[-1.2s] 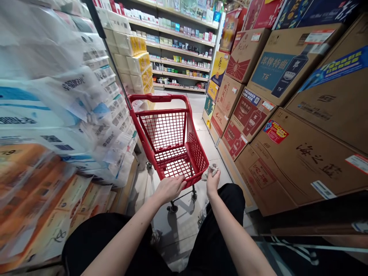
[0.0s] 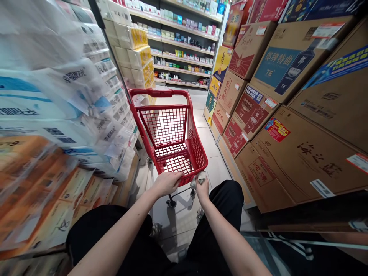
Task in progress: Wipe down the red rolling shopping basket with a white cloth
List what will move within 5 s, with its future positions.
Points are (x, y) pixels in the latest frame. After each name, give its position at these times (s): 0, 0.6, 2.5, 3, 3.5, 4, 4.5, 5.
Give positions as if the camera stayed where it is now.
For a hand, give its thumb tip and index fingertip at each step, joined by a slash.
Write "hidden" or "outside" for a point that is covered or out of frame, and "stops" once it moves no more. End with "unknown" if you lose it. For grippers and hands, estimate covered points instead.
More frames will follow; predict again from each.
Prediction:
red rolling shopping basket: (171, 142) (169, 142) (154, 147) (158, 148) (159, 147) (162, 149) (165, 148) (168, 147)
white cloth: (199, 179) (196, 182) (153, 193) (156, 198) (121, 190) (171, 188) (141, 174) (150, 163)
left hand: (180, 180)/(181, 180) (175, 180)/(177, 178) (155, 194)/(156, 190) (157, 191)/(155, 188) (128, 193)/(124, 196) (165, 198)/(170, 199) (147, 184)/(147, 182) (154, 163)/(149, 158)
right hand: (198, 177)/(198, 175) (197, 184)/(192, 183) (165, 187)/(162, 176) (174, 177)/(181, 183) (178, 178)/(184, 185) (187, 176)/(192, 182) (189, 173)/(196, 180) (171, 187)/(178, 192)

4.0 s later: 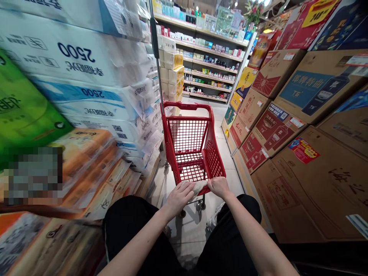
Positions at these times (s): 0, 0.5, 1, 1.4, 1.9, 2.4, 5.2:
red rolling shopping basket: (191, 151) (193, 150) (197, 150) (197, 151) (195, 150) (195, 148) (200, 147)
white cloth: (197, 186) (175, 169) (181, 161) (173, 138) (179, 163) (182, 166) hidden
left hand: (192, 195)/(195, 197) (179, 179)/(179, 177) (184, 162)/(180, 157) (175, 140)/(170, 136) (181, 166)/(178, 160) (185, 171)/(181, 165) unknown
right hand: (209, 180)/(212, 186) (211, 177)/(216, 185) (195, 187)/(199, 193) (193, 191)/(197, 197) (193, 190)/(196, 196) (193, 184)/(197, 189) (204, 177)/(208, 183)

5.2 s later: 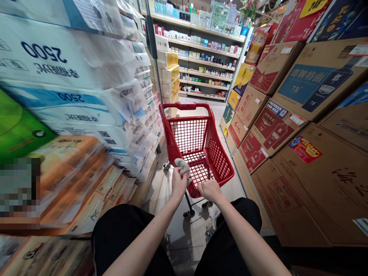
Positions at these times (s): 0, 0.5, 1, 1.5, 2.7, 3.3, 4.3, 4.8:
red rolling shopping basket: (194, 151) (196, 152) (197, 151) (196, 153) (196, 157) (196, 160) (191, 161) (191, 161)
white cloth: hidden (194, 175) (194, 170) (189, 171) (182, 164) (182, 167) (167, 162) (168, 166)
right hand: (199, 184)/(204, 190) (205, 185)/(209, 191) (208, 185)/(213, 191) (194, 185)/(196, 184) (201, 185)/(203, 189) (209, 186)/(210, 189) (218, 183)/(220, 188) (221, 184)/(223, 188)

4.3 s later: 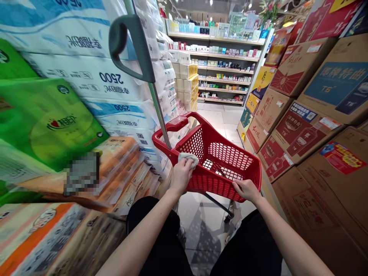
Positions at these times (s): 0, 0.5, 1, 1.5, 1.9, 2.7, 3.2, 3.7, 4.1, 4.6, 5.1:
red rolling shopping basket: (209, 161) (209, 161) (211, 161) (209, 159) (211, 160) (207, 160) (209, 161) (210, 162) (214, 164) stops
white cloth: (189, 159) (190, 163) (199, 165) (184, 156) (193, 162) (184, 163) (149, 146) (171, 146) (179, 152) (181, 153) (185, 145)
left hand: (193, 167)/(194, 161) (186, 167)/(195, 162) (200, 166)/(200, 169) (187, 165)/(193, 160) (191, 167)/(199, 163) (186, 166)/(186, 166) (155, 148)/(152, 143) (174, 143)/(168, 142) (181, 149)/(179, 150) (178, 141)/(184, 150) (177, 137)/(185, 145)
right hand: (235, 184)/(237, 189) (238, 185)/(240, 189) (213, 175)/(216, 177) (209, 174)/(211, 178) (213, 172)/(215, 179) (210, 171)/(213, 180) (211, 172)/(214, 181) (215, 172)/(217, 179) (209, 164)/(210, 169) (204, 163)/(206, 170) (207, 161)/(208, 169)

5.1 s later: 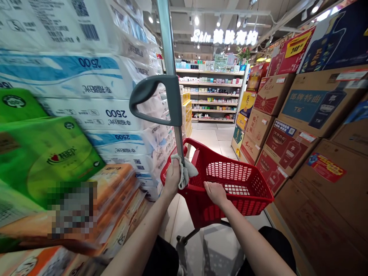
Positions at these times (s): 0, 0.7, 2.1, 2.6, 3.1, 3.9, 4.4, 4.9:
red rolling shopping basket: (215, 184) (215, 185) (220, 185) (219, 182) (219, 182) (220, 178) (225, 175) (226, 177)
white cloth: (185, 169) (184, 175) (158, 185) (175, 175) (168, 183) (183, 184) (193, 188) (194, 188)
left hand: (177, 162)/(184, 169) (182, 167)/(185, 166) (157, 169)/(158, 165) (191, 185)/(184, 188) (187, 197)/(190, 183) (181, 181)/(184, 176) (197, 173)/(195, 179) (195, 177)/(193, 181)
right hand: (206, 183)/(208, 190) (185, 189)/(184, 187) (198, 181)/(193, 188) (199, 182)/(194, 189) (200, 183)/(194, 189) (204, 179)/(203, 190) (212, 175)/(212, 185) (210, 177)/(208, 185)

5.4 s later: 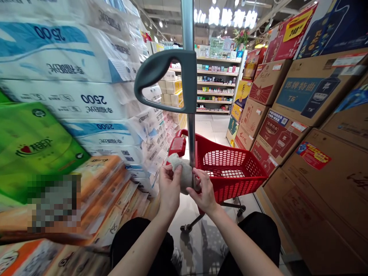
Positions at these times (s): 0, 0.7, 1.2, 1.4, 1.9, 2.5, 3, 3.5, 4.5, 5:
red rolling shopping basket: (216, 169) (220, 164) (216, 165) (215, 165) (216, 165) (214, 163) (214, 162) (213, 162) (215, 162) (216, 161)
white cloth: (182, 172) (203, 153) (204, 174) (214, 174) (216, 176) (207, 177) (220, 175) (211, 176) (209, 176) (204, 180)
left hand: (179, 169)/(175, 170) (184, 169)/(185, 174) (184, 168)/(185, 173) (183, 167)/(184, 173) (182, 166)/(184, 171) (182, 166)/(183, 171) (183, 166)/(183, 171) (184, 167)/(187, 168) (193, 168)/(195, 167) (193, 167)/(196, 165)
right hand: (189, 187)/(195, 170) (219, 146)/(217, 136) (205, 169)/(204, 160) (214, 175)/(214, 167) (218, 177)/(218, 169) (204, 183)/(207, 170) (223, 179)/(219, 176) (213, 178)/(211, 175) (212, 172)/(213, 162) (205, 183)/(207, 172)

